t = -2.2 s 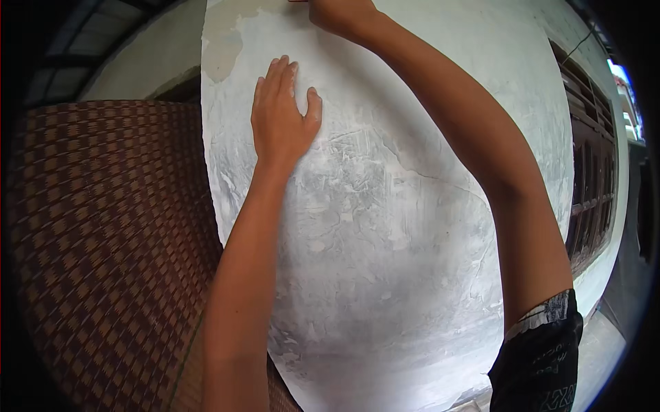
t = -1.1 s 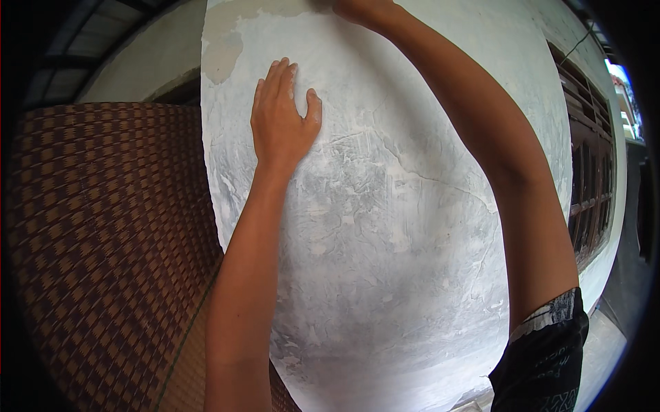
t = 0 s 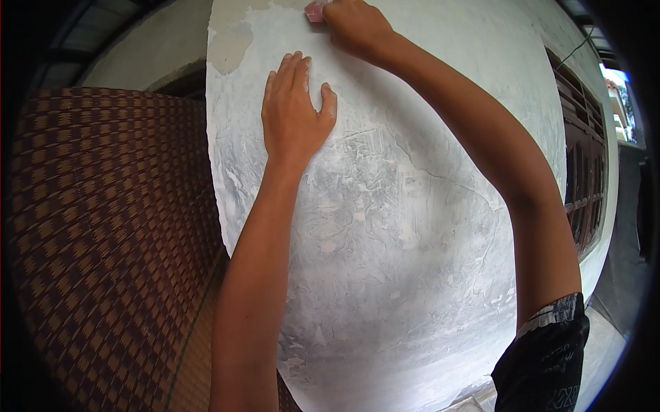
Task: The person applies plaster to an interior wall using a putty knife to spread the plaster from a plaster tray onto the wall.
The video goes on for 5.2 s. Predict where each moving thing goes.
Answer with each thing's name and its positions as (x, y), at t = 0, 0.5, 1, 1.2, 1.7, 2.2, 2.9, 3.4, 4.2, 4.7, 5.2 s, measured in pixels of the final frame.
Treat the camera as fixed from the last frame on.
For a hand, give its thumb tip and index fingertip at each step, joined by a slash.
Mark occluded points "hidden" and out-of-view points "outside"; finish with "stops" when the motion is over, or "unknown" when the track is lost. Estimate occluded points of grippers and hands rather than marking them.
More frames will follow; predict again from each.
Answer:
red plastic putty scraper: (315, 12) (305, 12) (299, 12) outside (285, 2) (312, 0) outside (321, 3) hidden hidden outside
right hand: (322, 19)/(322, 16) (314, 23)/(310, 21) (325, 26)/(318, 20) (300, 3)/(302, 2) (302, 7)/(297, 2) (319, 0)/(323, 2) outside/(362, 2) (328, 6)/(329, 11) outside outside outside

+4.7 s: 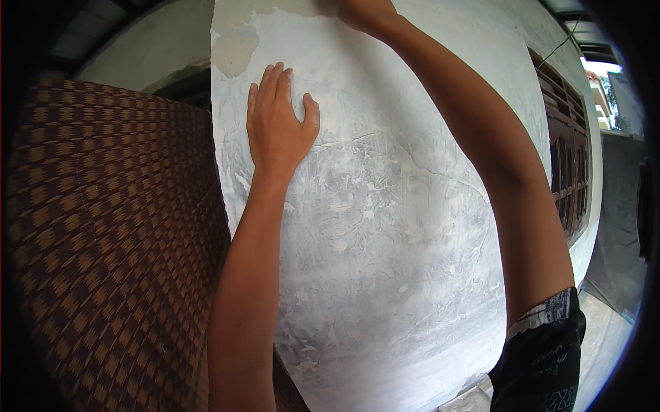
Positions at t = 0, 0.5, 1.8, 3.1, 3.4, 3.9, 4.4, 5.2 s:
red plastic putty scraper: hidden (329, 5) hidden (287, 41) (378, 135) (479, 354) outside outside
left hand: (302, 97)/(287, 70) (301, 98)/(286, 72) (297, 97)/(283, 70) (295, 99)/(283, 73) (294, 162)/(281, 134) (425, 368)/(417, 353) outside outside
right hand: outside (336, 5)/(336, 8) outside (318, 62)/(306, 55) (390, 153)/(382, 159) (489, 355)/(482, 361) outside outside

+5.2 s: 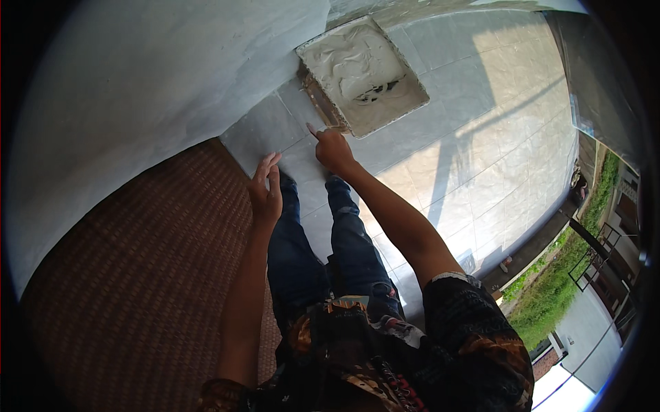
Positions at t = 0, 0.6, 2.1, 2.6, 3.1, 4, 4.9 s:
red plastic putty scraper: (313, 131) (321, 162) (338, 88) (358, 98) (311, 88) hidden hidden
left hand: (273, 166)/(273, 153) (293, 161)/(293, 148) (293, 164)/(291, 151) (290, 170)/(287, 156) (191, 195)/(182, 156) unknown
right hand: (322, 142)/(317, 138) (319, 171)/(316, 174) (348, 94)/(346, 86) (368, 97)/(361, 93) (346, 84)/(319, 73) unknown

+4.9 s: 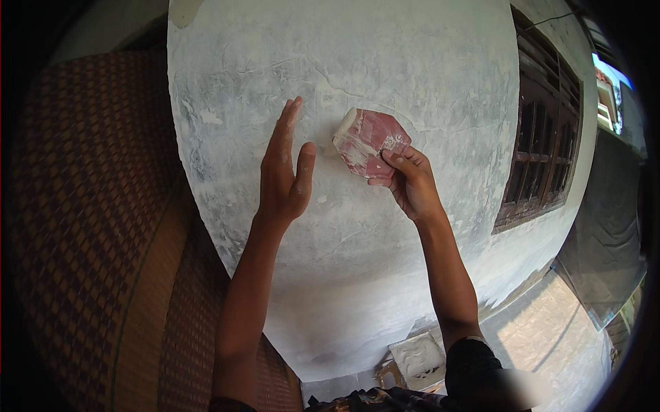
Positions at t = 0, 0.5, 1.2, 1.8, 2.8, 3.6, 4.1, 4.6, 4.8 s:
red plastic putty scraper: (371, 145) outside outside outside outside outside outside outside outside
left hand: (312, 142)/(297, 101) (285, 21)/(268, 1) (289, 22)/(272, 0) unknown
right hand: (388, 150)/(374, 146) outside outside outside outside outside outside outside outside

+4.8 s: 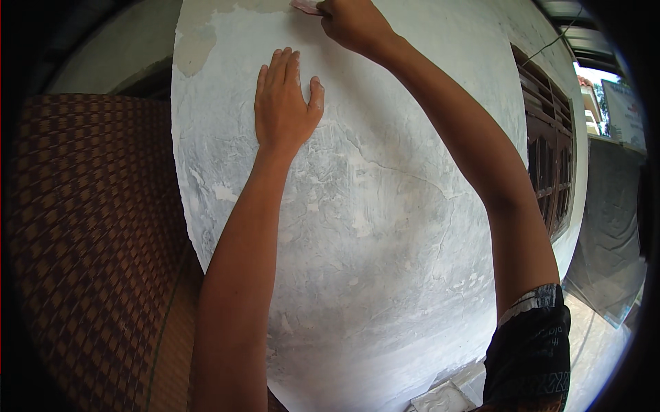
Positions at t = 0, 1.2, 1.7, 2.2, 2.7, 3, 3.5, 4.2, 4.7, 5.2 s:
red plastic putty scraper: (306, 6) (328, 5) (314, 8) (301, 18) (283, 25) (302, 15) (333, 2) (273, 18) (283, 8) hidden
right hand: (329, 10)/(333, 14) (333, 6)/(337, 13) (328, 13)/(331, 14) (314, 23)/(317, 22) (305, 24)/(305, 25) outside outside/(342, 3) (294, 21)/(301, 21) (295, 19)/(302, 18) (347, 9)/(344, 10)

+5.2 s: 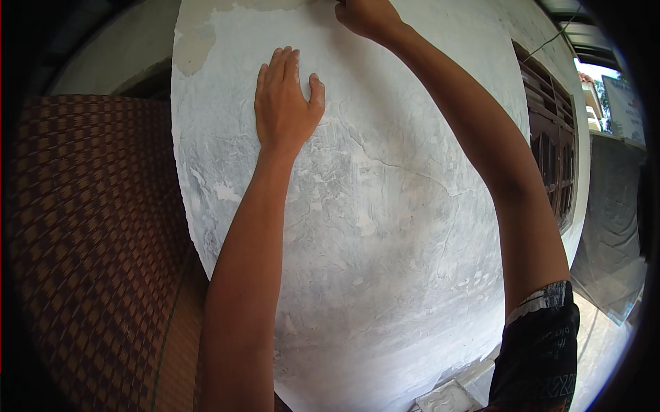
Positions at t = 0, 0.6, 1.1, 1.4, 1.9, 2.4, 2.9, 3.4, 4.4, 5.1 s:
red plastic putty scraper: hidden hidden hidden (292, 10) (312, 4) outside hidden hidden hidden (287, 23)
right hand: (344, 6)/(341, 7) outside outside (320, 15)/(317, 15) (338, 14)/(335, 16) (327, 3)/(324, 4) outside outside outside (319, 30)/(312, 26)

